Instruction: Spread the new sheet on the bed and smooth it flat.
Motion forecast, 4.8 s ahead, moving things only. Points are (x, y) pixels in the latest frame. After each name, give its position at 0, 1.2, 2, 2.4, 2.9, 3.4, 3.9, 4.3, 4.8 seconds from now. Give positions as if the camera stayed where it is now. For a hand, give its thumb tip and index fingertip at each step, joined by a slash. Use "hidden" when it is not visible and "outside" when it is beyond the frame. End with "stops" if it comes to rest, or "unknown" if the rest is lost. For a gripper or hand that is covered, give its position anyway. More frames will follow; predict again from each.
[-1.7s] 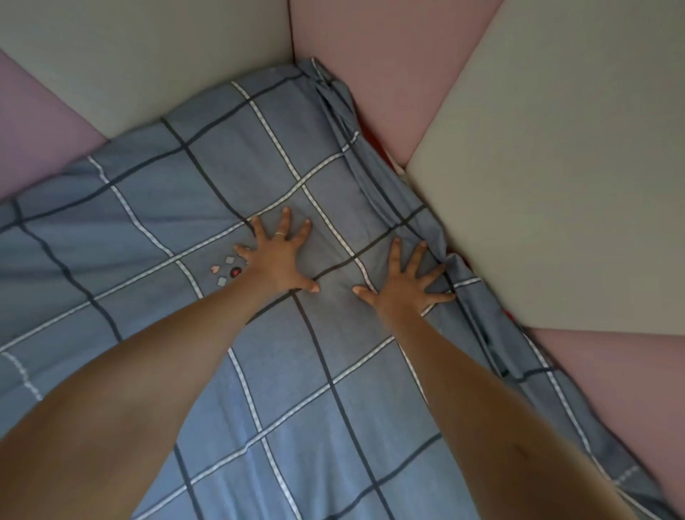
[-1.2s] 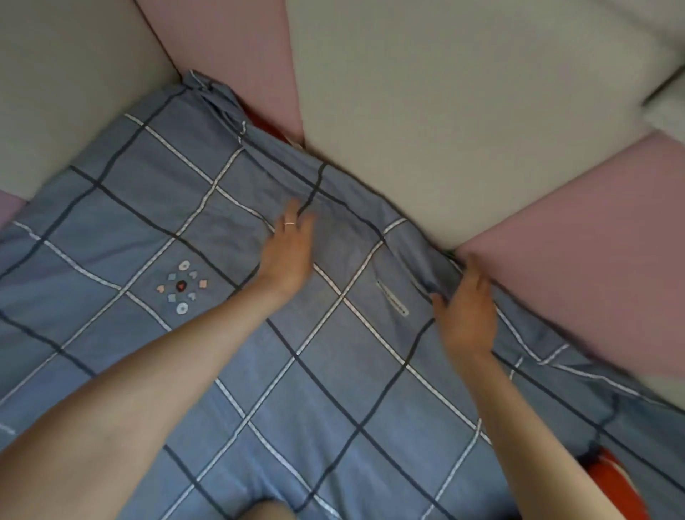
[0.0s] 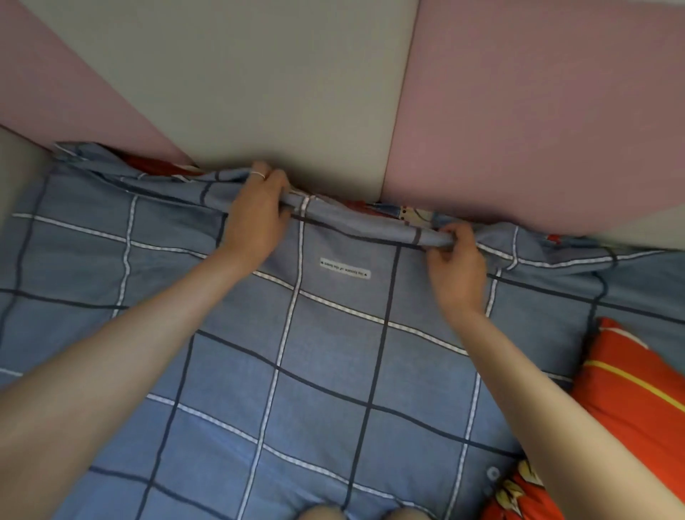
blue checked bed sheet: (310, 354) (323, 348) (322, 346) (290, 375) (234, 411) (227, 397) (224, 390) (231, 371) (240, 365)
left hand: (280, 210)/(283, 197) (368, 230)/(349, 212) (359, 230)/(340, 237) (323, 275)/(313, 280) (227, 250)/(232, 218) (230, 199)/(231, 206) (177, 193)/(185, 175) (154, 176)/(175, 169) (173, 172)/(173, 175)
right hand: (436, 245)/(441, 228) (380, 264)/(400, 222) (386, 234)/(392, 242) (326, 270)/(324, 277) (296, 286)/(309, 296) (323, 272)/(314, 278) (340, 274)/(328, 296) (339, 279)/(328, 301) (338, 285)/(329, 304)

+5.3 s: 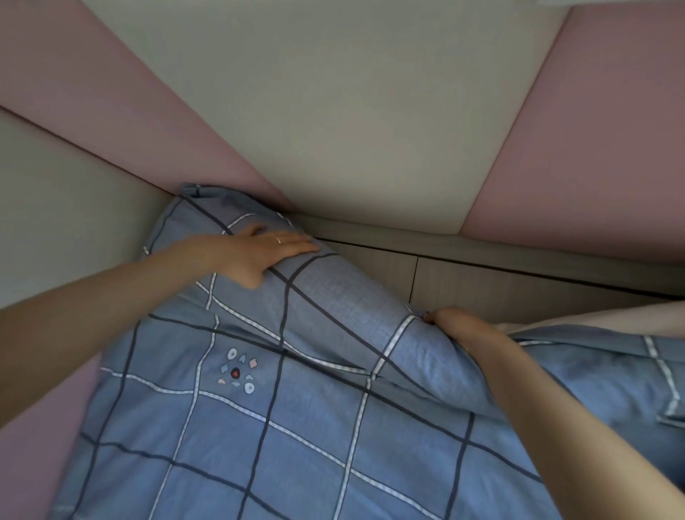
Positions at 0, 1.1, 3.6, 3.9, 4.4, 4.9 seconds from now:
blue checked bed sheet: (316, 386) (319, 338) (259, 312) (260, 337) (331, 399) (556, 374)
left hand: (262, 278)/(311, 247) (232, 219)/(246, 202) (165, 202)/(165, 191) (213, 239)/(179, 224) (482, 396)/(386, 420) (678, 392)/(509, 395)
right hand: (424, 319)/(425, 331) (374, 262)/(377, 249) (291, 265)/(291, 233) (288, 272)/(291, 234) (526, 437)/(462, 377) outside

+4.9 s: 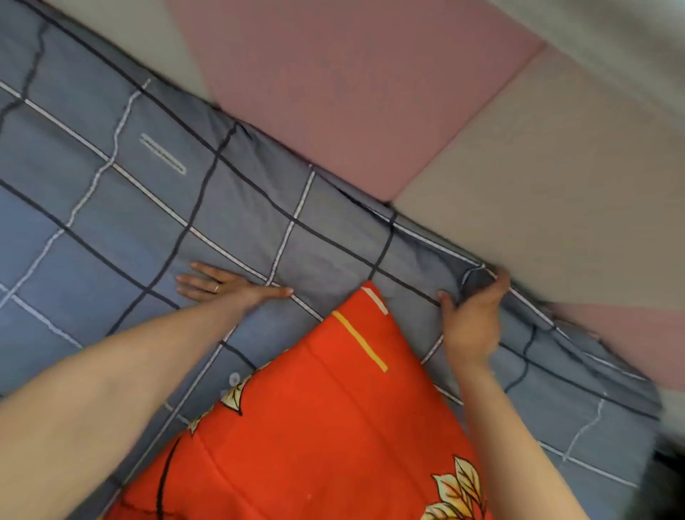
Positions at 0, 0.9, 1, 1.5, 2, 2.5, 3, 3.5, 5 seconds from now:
blue checked bed sheet: (214, 247) (248, 256) (261, 247) (266, 232) (269, 219) (287, 284) (298, 284) (303, 287) (439, 353)
left hand: (302, 287)/(190, 266) (299, 293)/(195, 265) (294, 289)/(232, 241) (389, 262)/(375, 222) (387, 254)/(385, 222) (406, 263)/(393, 262) (410, 258)/(404, 266) (444, 270)/(435, 266) (459, 359)/(429, 303)
right hand: (442, 293)/(497, 273) (458, 276)/(484, 265) (424, 300)/(473, 275) (417, 300)/(463, 264) (414, 304)/(446, 269) (450, 296)/(452, 303) (478, 298)/(489, 326) (450, 310)/(455, 321) (491, 383)/(507, 354)

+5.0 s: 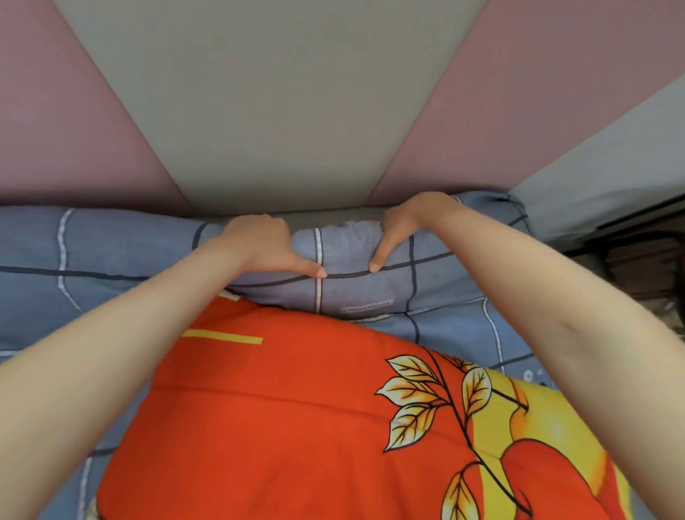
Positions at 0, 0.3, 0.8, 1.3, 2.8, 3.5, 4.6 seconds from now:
blue checked bed sheet: (321, 284) (322, 268) (353, 265) (386, 271) (399, 268) (410, 274) (399, 267)
left hand: (328, 272)/(281, 248) (320, 246)/(280, 217) (388, 266)/(288, 252) (400, 267)/(298, 249) (400, 261)/(297, 248) (401, 265)/(299, 250) (395, 267)/(293, 249)
right hand: (375, 273)/(383, 245) (364, 234)/(373, 204) (457, 230)/(479, 213) (448, 204)/(462, 200) (452, 291)/(470, 263) (458, 290)/(473, 261) (482, 203)/(489, 205)

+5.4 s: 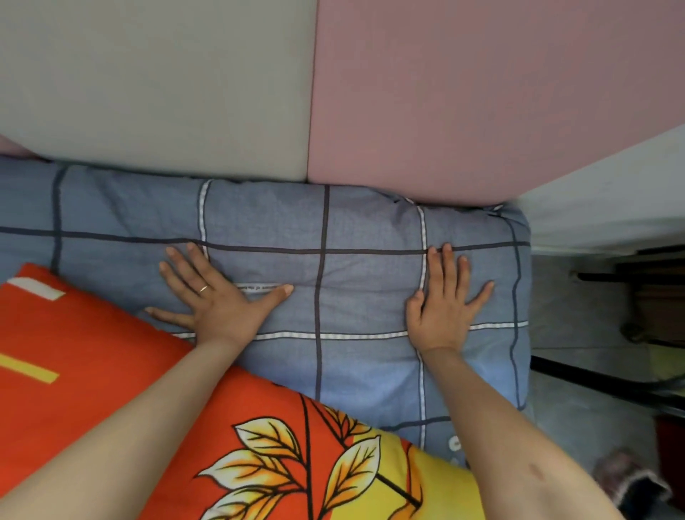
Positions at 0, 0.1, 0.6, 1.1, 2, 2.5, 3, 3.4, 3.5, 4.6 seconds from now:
blue checked bed sheet: (321, 284) (319, 288) (290, 284) (329, 297) (354, 305) (360, 301) (372, 301) (359, 298) (365, 304) (375, 296)
left hand: (297, 289)/(188, 244) (295, 290)/(190, 249) (361, 353)/(230, 322) (360, 356)/(236, 321) (357, 348)/(229, 320) (384, 362)/(338, 339) (438, 365)/(408, 346) (471, 319)/(444, 291) (477, 322)/(449, 294) (521, 279)/(479, 246)
right hand: (420, 290)/(437, 248) (417, 289)/(433, 247) (418, 290)/(431, 246) (421, 290)/(436, 249) (413, 199)/(399, 187) (384, 220)/(373, 232) (397, 228)/(414, 246) (399, 196)/(389, 216) (405, 220)/(402, 227) (511, 209)/(498, 219)

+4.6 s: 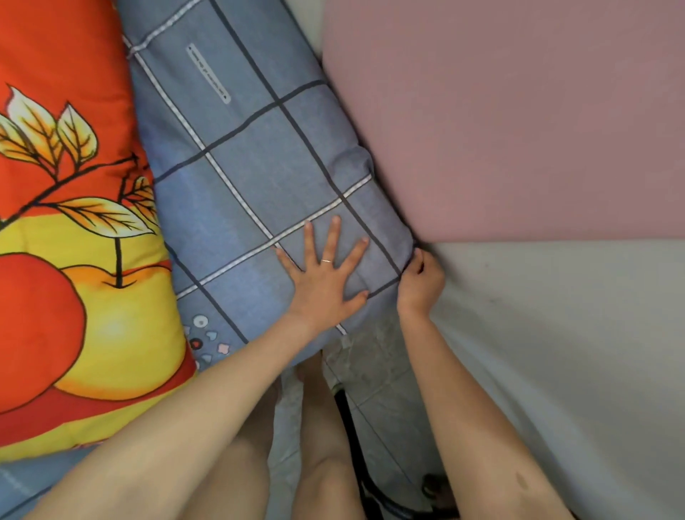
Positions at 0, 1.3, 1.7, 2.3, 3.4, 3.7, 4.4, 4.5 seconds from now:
blue checked bed sheet: (268, 182) (282, 218) (264, 260) (259, 265) (272, 248) (267, 256) (42, 438) outside
left hand: (365, 293)/(365, 236) (352, 390)/(367, 378) (256, 351)/(272, 349) (202, 364)/(218, 333) (229, 354)/(241, 346) (223, 367)/(228, 349) (89, 507)/(65, 512) outside
right hand: (419, 252)/(409, 254) (386, 274)/(410, 259) (369, 279)/(373, 282) (372, 263)/(366, 243) (389, 239)/(381, 242) (396, 241)/(391, 237) (218, 412)/(196, 420) (143, 447)/(136, 446)

